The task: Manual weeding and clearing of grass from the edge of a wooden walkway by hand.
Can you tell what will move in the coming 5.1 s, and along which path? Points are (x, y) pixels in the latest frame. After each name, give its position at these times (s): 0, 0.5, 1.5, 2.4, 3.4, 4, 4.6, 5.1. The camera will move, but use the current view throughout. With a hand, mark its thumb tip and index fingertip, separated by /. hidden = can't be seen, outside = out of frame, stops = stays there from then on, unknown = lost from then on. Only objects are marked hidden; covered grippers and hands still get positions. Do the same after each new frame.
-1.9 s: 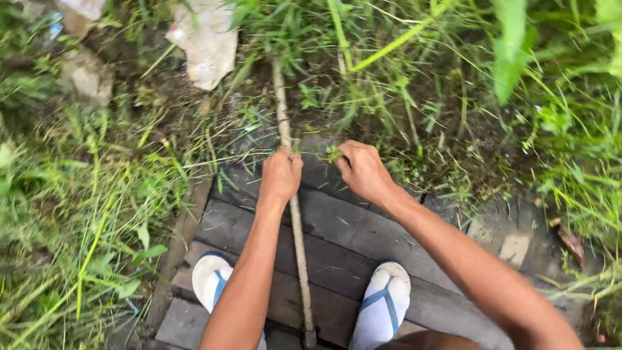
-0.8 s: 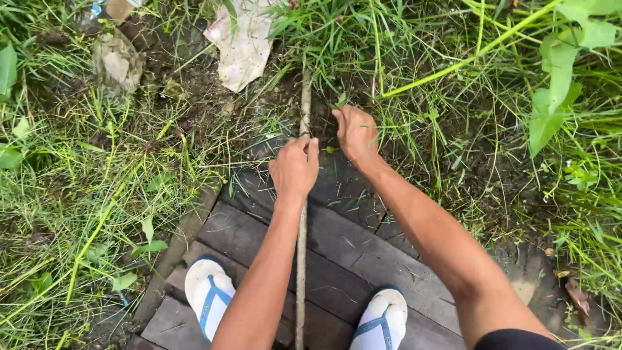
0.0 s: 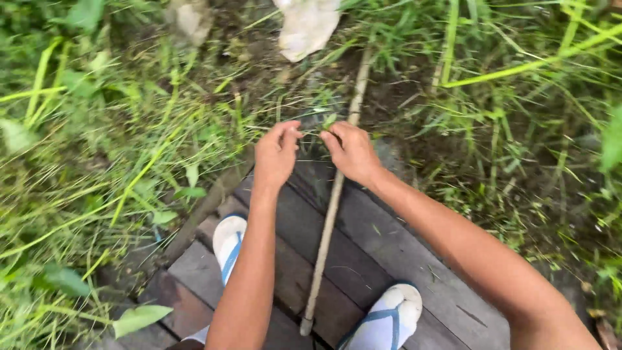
left hand: (292, 130)/(300, 123) (297, 137)/(300, 127) (406, 141)/(404, 137) (392, 162)/(394, 165) (328, 143)/(331, 158) (443, 184)/(436, 198) (436, 194)/(431, 200) (468, 232)/(466, 238)
right hand: (323, 134)/(332, 145) (353, 144)/(348, 134) (437, 175)/(433, 181) (407, 159)/(408, 162) (362, 149)/(361, 155) (457, 210)/(453, 224) (456, 228)/(449, 237) (517, 229)/(529, 233)

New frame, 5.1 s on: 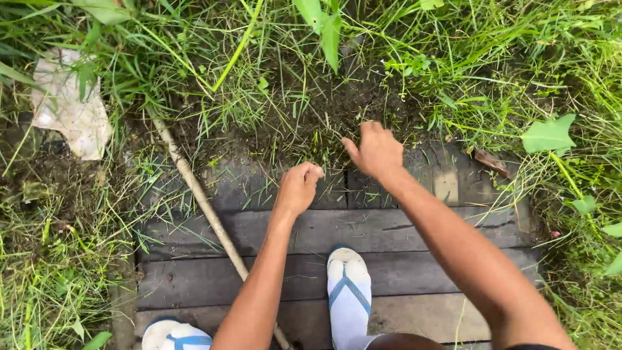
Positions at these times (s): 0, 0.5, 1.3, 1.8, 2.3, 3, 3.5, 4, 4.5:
left hand: (318, 170)/(324, 175) (331, 165)/(333, 170) (351, 159)/(351, 167) (352, 167)/(353, 177) (235, 183)/(244, 185) (89, 258)/(97, 256) (340, 174)/(339, 179) (362, 166)/(358, 170) (414, 147)/(409, 149)
right hand: (347, 139)/(361, 134) (377, 173)/(385, 185) (390, 167)/(390, 172) (370, 163)/(370, 177) (248, 172)/(259, 187) (102, 231)/(116, 227) (386, 169)/(385, 179) (375, 162)/(364, 167) (450, 153)/(444, 160)

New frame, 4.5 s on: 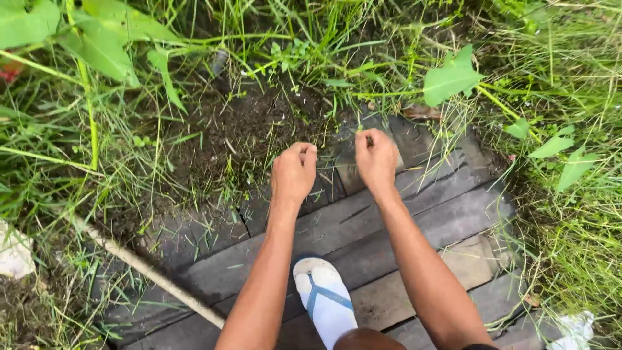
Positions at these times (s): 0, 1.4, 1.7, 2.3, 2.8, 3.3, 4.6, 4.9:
grass tuft with a broad pale leaf: (339, 84) (297, 114) (202, 158) outside outside stops
long green vine stem: hidden (253, 56) (253, 56) (253, 56) (253, 56) (253, 56) (308, 82) (206, 111)
left hand: (311, 149)/(314, 149) (288, 152)/(277, 144) (207, 178)/(211, 190) outside (71, 324)/(68, 321) (245, 182)/(239, 183) (319, 90)/(313, 99) (218, 117)/(211, 150)
right hand: (361, 133)/(359, 141) (302, 153)/(306, 155) (226, 193)/(237, 187) outside (77, 295)/(72, 295) (311, 146)/(311, 129) (320, 110)/(333, 118) (250, 116)/(276, 130)

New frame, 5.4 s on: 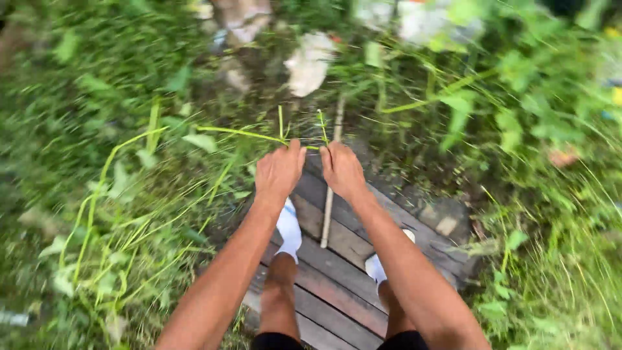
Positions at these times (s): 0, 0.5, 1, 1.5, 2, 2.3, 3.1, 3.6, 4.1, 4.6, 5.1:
long green vine stem: (282, 140) (206, 126) hidden hidden hidden hidden hidden hidden hidden hidden hidden
left hand: (305, 150)/(294, 156) (254, 168)/(250, 157) (458, 235)/(446, 225) (537, 279)/(520, 270) (477, 236)/(464, 234) (451, 203)/(448, 200) (444, 197)/(441, 198) (446, 191)/(441, 188) (448, 192)/(441, 188) (444, 195)/(442, 192) (434, 184)/(429, 184)
right hand: (324, 148)/(329, 164) (277, 148)/(275, 135) (471, 243)/(469, 236) (533, 290)/(533, 281) (482, 244)/(480, 239) (451, 206)/(449, 209) (453, 202)/(451, 202) (448, 195)/(439, 201) (445, 209)/(439, 216) (455, 198)/(450, 202) (445, 194)/(440, 199)

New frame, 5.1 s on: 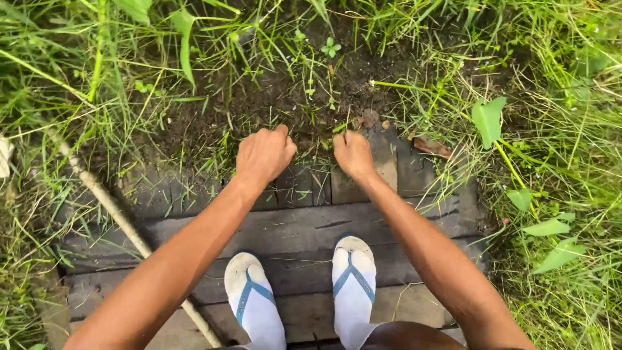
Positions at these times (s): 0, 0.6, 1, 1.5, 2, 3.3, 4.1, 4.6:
small bunch of weed sprigs: hidden hidden hidden (271, 166) (99, 223) hidden hidden hidden
left hand: (284, 141)/(281, 146) (252, 154)/(251, 155) (255, 157)/(256, 163) (252, 159)/(252, 164) (88, 244)/(93, 247) (224, 170)/(208, 178) (192, 149)/(198, 162) (213, 166)/(212, 172)
right hand: (337, 138)/(342, 151) (293, 145)/(294, 154) (298, 150)/(303, 170) (277, 172)/(287, 189) (105, 231)/(133, 228) (233, 169)/(232, 160) (222, 137)/(228, 118) (240, 152)/(260, 165)

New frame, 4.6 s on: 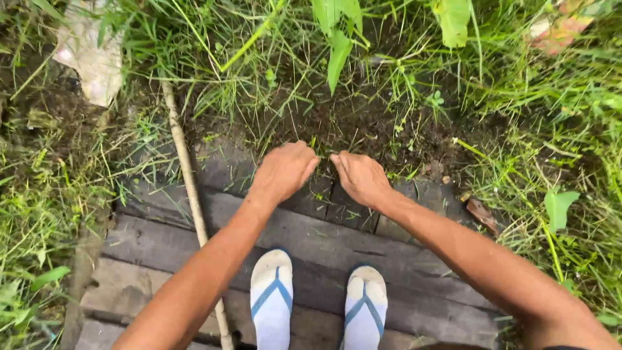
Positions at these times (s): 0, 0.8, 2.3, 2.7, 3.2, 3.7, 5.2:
bunch of long thin grass: hidden hidden (348, 117) (106, 157) outside hidden hidden
left hand: (315, 160)/(307, 165) (253, 158)/(247, 163) (318, 158)/(315, 171) (103, 179)/(116, 180) outside (191, 155)/(195, 158) (375, 143)/(378, 136)
right hand: (337, 157)/(347, 174) (270, 135)/(281, 140) (337, 126)/(350, 162) (111, 167)/(137, 186) (3, 214)/outside (197, 156)/(211, 165) (373, 158)/(375, 170)

